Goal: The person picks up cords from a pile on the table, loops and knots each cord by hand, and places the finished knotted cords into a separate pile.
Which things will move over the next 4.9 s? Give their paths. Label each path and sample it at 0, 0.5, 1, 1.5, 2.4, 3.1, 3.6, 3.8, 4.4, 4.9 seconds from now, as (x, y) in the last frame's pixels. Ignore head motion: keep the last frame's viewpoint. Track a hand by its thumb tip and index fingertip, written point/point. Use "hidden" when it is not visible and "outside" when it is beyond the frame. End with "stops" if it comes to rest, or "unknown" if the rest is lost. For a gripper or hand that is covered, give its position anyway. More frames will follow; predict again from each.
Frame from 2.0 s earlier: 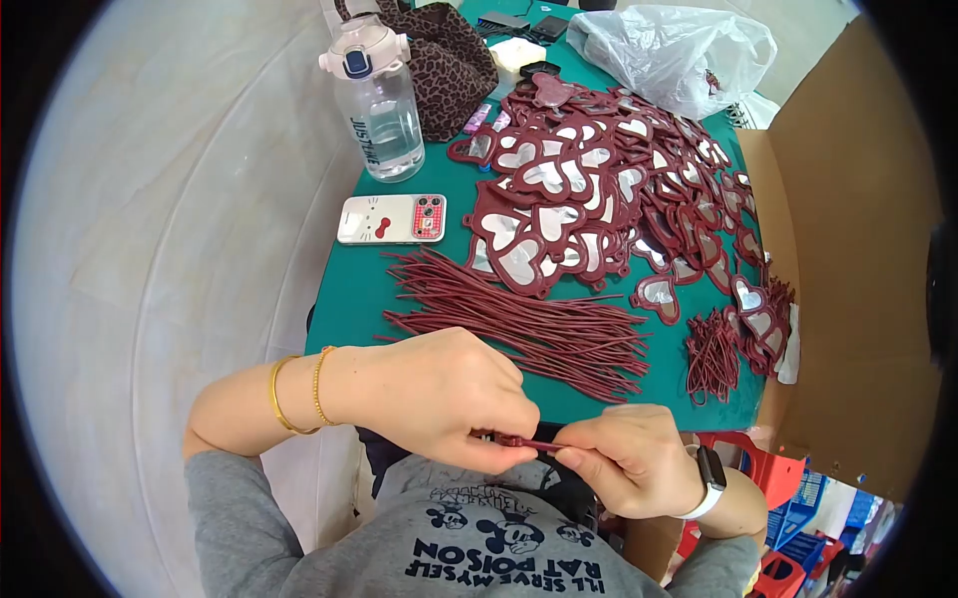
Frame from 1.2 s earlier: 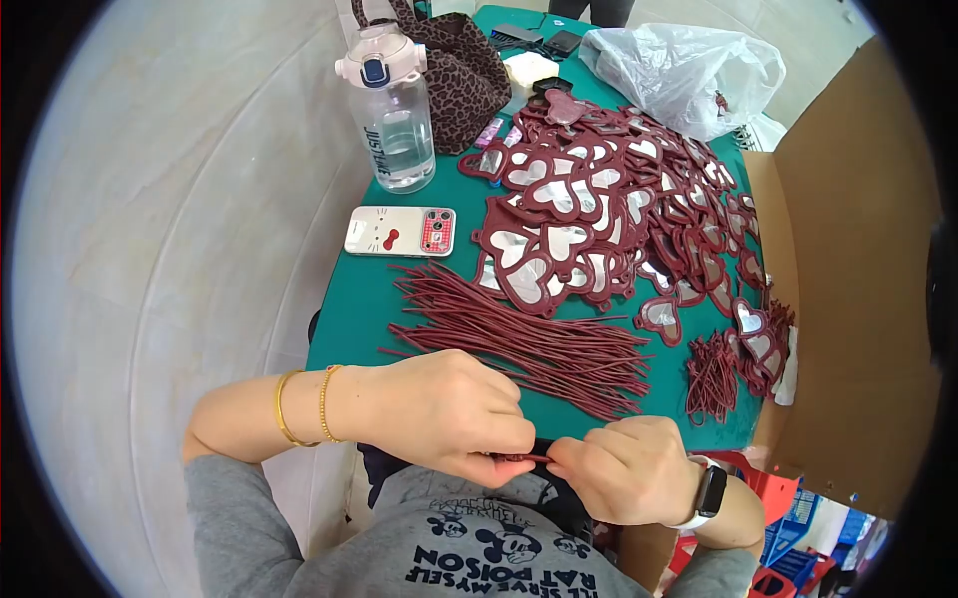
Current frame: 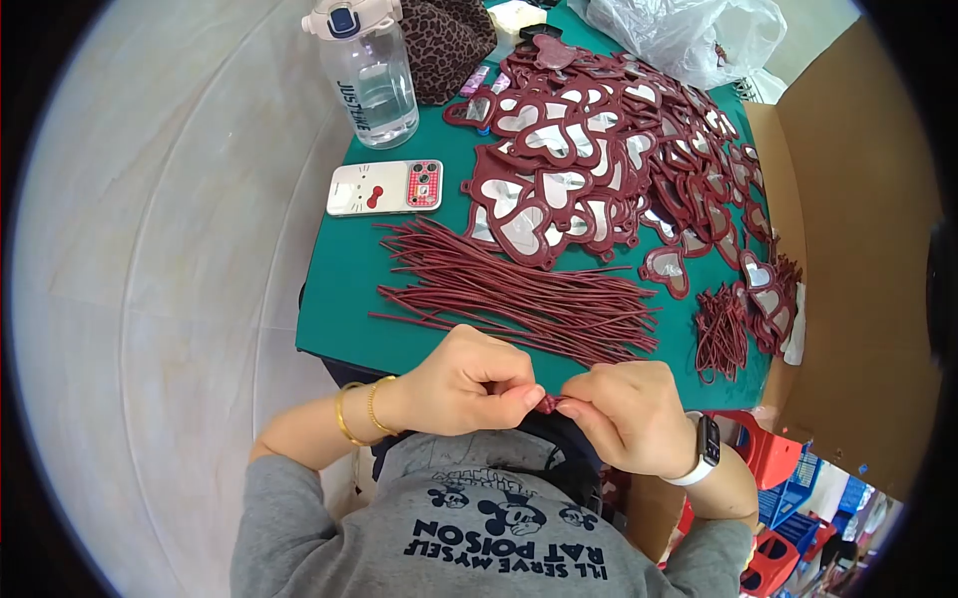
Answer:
dark red cord: (548, 404) (545, 396) (548, 446) hidden hidden hidden hidden hidden hidden hidden
dark red cord: hidden hidden hidden hidden (583, 369) (567, 431) (563, 388) (576, 385) (585, 359) (578, 351)
left hand: (537, 408)/(502, 405) (555, 410)/(528, 378) (535, 453)/(509, 435) (533, 358)/(548, 324) (531, 373)/(542, 367) (549, 435)/(550, 420) (555, 445)/(567, 428) (541, 388)/(560, 361) (556, 357)/(572, 337) (565, 352)/(567, 353)
right hand: (561, 411)/(569, 403) (562, 398)/(567, 397) (556, 454)/(578, 456) (652, 347)/(656, 348) (636, 321)/(615, 311) (585, 356)/(578, 348) (563, 370)/(553, 367) (574, 378)/(567, 373) (602, 382)/(608, 373) (588, 368)/(595, 351)

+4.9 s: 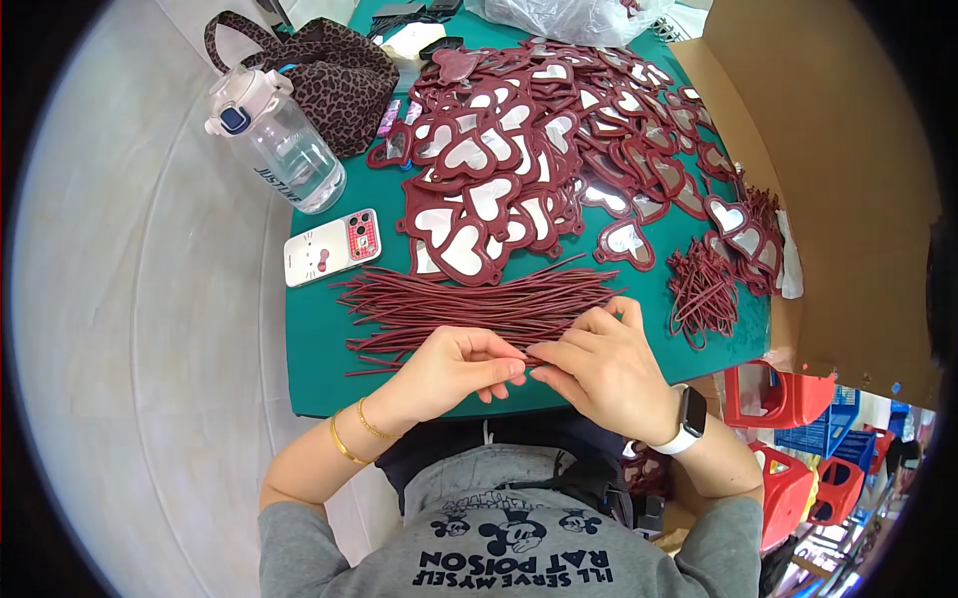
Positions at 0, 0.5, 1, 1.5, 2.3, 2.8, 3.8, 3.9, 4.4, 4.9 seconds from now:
dark red cord: (530, 360) (535, 373) (534, 368) (524, 359) (548, 392) (546, 396) (532, 366) (528, 368) (534, 359) (532, 355)
left hand: (517, 365)/(524, 364) (527, 371)/(527, 383) (507, 361)/(518, 392) (502, 346)/(519, 345) (528, 402)/(532, 396) (532, 406)/(528, 397) (526, 364)/(519, 370) (522, 363)/(515, 369) (520, 366)/(513, 367) (526, 369)/(524, 360)
right hand: (543, 376)/(544, 358) (548, 379)/(550, 366) (558, 376)/(543, 353) (532, 388)/(527, 385) (540, 401)/(548, 372) (544, 408)/(545, 374) (535, 377)/(543, 367) (530, 379)/(535, 370) (533, 374)/(539, 366) (536, 369)/(533, 351)

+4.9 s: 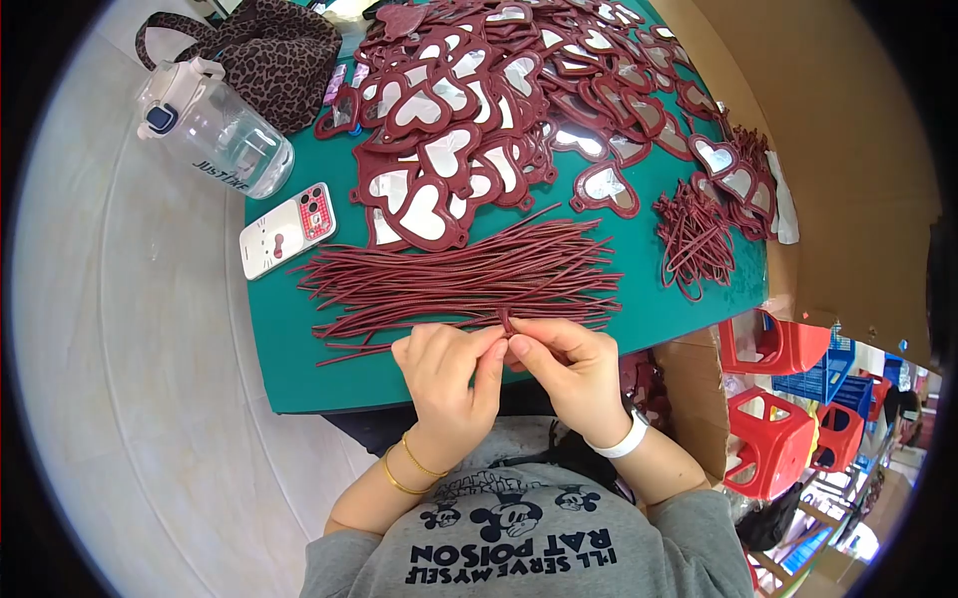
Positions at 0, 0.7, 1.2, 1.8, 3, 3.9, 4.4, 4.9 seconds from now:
dark red cord: (507, 326) (527, 356) (525, 367) (514, 381) (530, 380) (518, 401) (509, 388) (520, 393)
left hand: (502, 343)/(498, 333) (512, 356)/(517, 353) (512, 363)/(515, 353) (499, 382)/(497, 382) (507, 391)/(506, 385) (504, 413)/(495, 416) (490, 395)/(488, 411) (491, 398)/(492, 419)
right hand: (514, 342)/(509, 321) (530, 352)/(529, 342) (535, 361)/(532, 351) (521, 380)/(516, 358) (540, 387)/(537, 380) (546, 394)/(545, 385) (544, 397)/(537, 388) (550, 391)/(548, 374)

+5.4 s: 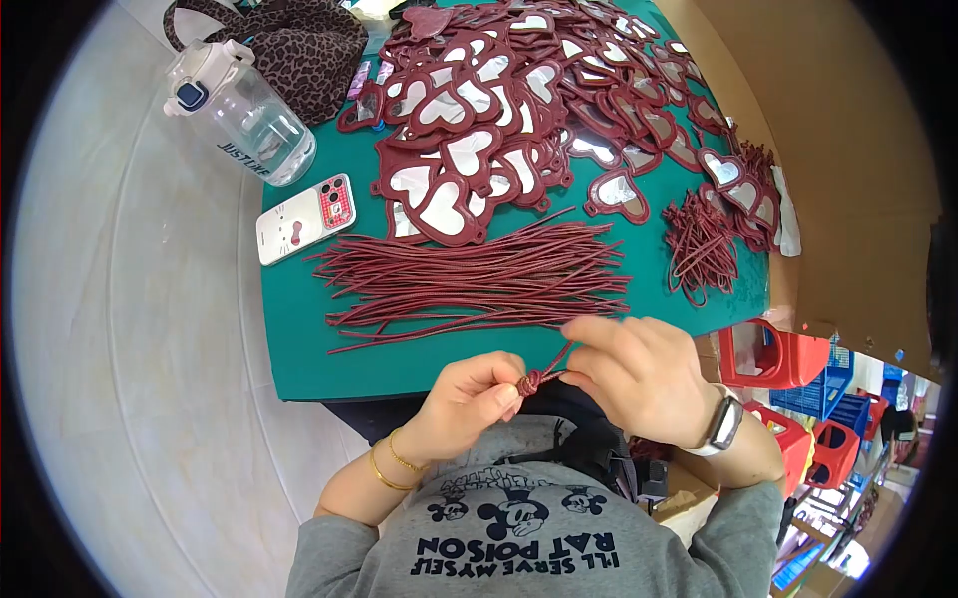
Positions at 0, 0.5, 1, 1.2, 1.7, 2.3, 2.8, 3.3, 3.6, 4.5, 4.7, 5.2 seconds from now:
dark red cord: (534, 381) (541, 388) (543, 409) (533, 391) (527, 404) (528, 438) (515, 493) (491, 462) (507, 495) (722, 242) (735, 244) hidden
left hand: (516, 394)/(510, 408) (523, 404)/(519, 401) (525, 422)/(521, 420) (529, 401)/(521, 385) (528, 432)/(509, 408) (466, 458)/(446, 424) (501, 508)/(447, 496) (494, 498)/(441, 465) (503, 515)/(457, 494) (511, 396)/(531, 376) (489, 395)/(505, 379) (467, 395)/(479, 384)
right hand: (569, 384)/(576, 365) (548, 409)/(550, 390) (561, 421)/(563, 412) (552, 407)/(552, 394) (546, 409)/(550, 399) (562, 449)/(564, 435) (538, 483)/(532, 479) (541, 451)/(541, 449) (555, 482)/(553, 471) (728, 242)/(731, 252) (728, 237)/(732, 247) (693, 262)/(737, 222)

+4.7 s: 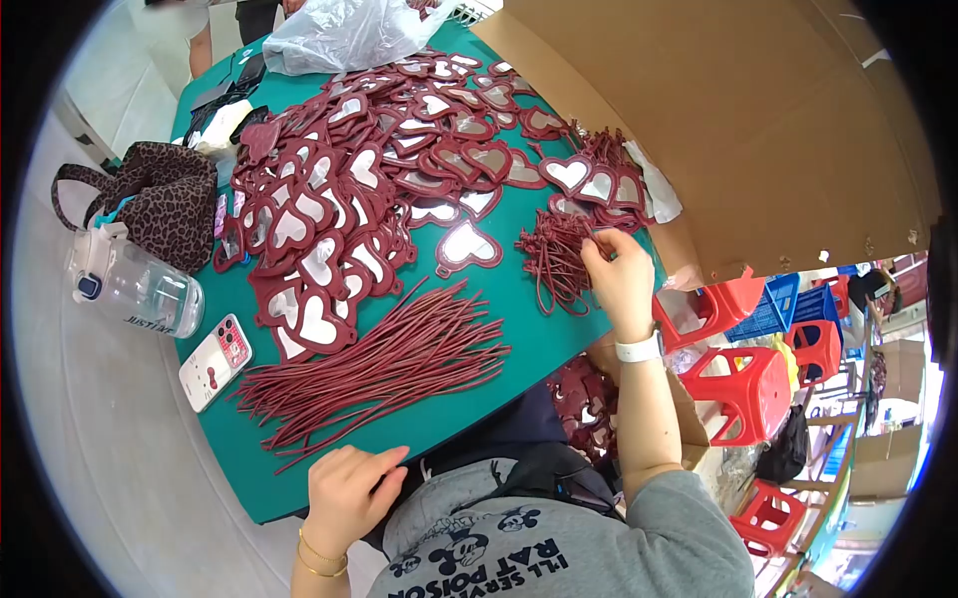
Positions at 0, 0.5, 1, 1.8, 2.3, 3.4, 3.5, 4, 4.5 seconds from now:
dark red cord: hidden hidden hidden hidden (339, 358) (319, 373) (323, 372) (370, 401) (377, 369)
pile of knotted red cords: (557, 256) (557, 247) (544, 227) (543, 239) stops
left hand: (401, 473)/(405, 457) (385, 479)/(389, 467) (376, 443)/(371, 423) (362, 397)/(356, 380) (364, 386)/(353, 371) (263, 359)/(280, 344) (267, 362)/(284, 347) (363, 392)/(371, 391) (382, 398)/(388, 401)
right hand: (583, 241)/(594, 247) (559, 278)/(591, 221) (546, 261)/(577, 206) (409, 375)/(401, 360) (379, 303)/(377, 288) (426, 387)/(428, 384) (424, 352)/(427, 354) (370, 312)/(364, 313) (362, 314)/(357, 316)

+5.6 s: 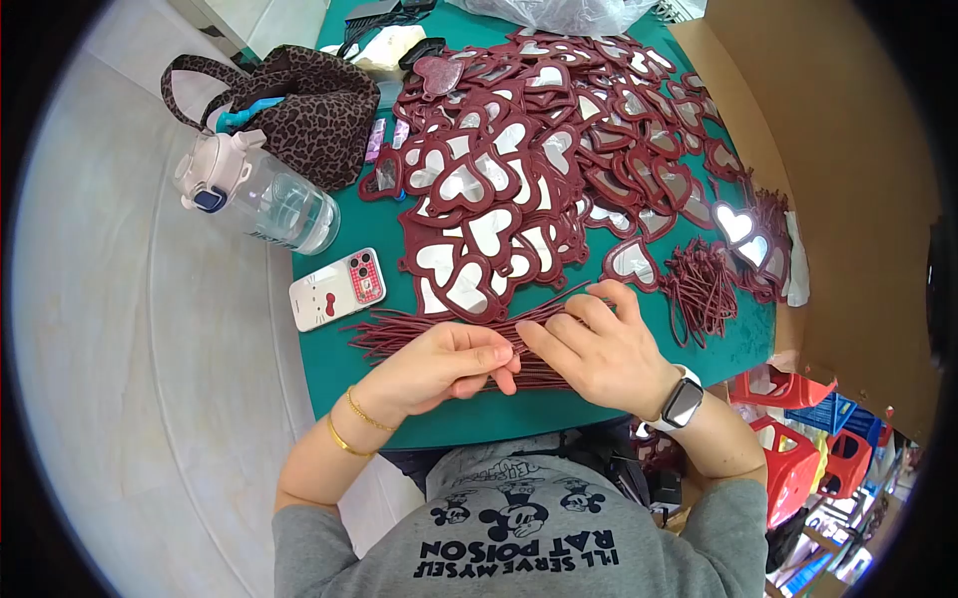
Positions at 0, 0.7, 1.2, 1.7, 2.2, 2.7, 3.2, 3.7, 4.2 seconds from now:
dark red cord: (518, 350) (523, 322) (546, 339) (548, 348) (552, 321) (539, 317) (551, 338) (553, 333) (538, 344)
left hand: (507, 348)/(512, 368) (523, 336)/(517, 323) (533, 350)/(533, 338) (532, 349)/(534, 339) (533, 325)/(521, 330) (534, 321)/(530, 323) (531, 342)/(528, 332) (535, 337)/(540, 330) (528, 350)/(538, 344)
right hand: (550, 353)/(535, 332) (526, 363)/(521, 354) (568, 348)/(569, 332) (551, 359)/(554, 335) (563, 337)/(567, 323) (535, 333)/(535, 318) (558, 335)/(548, 322) (564, 325)/(559, 312) (547, 345)/(540, 334)

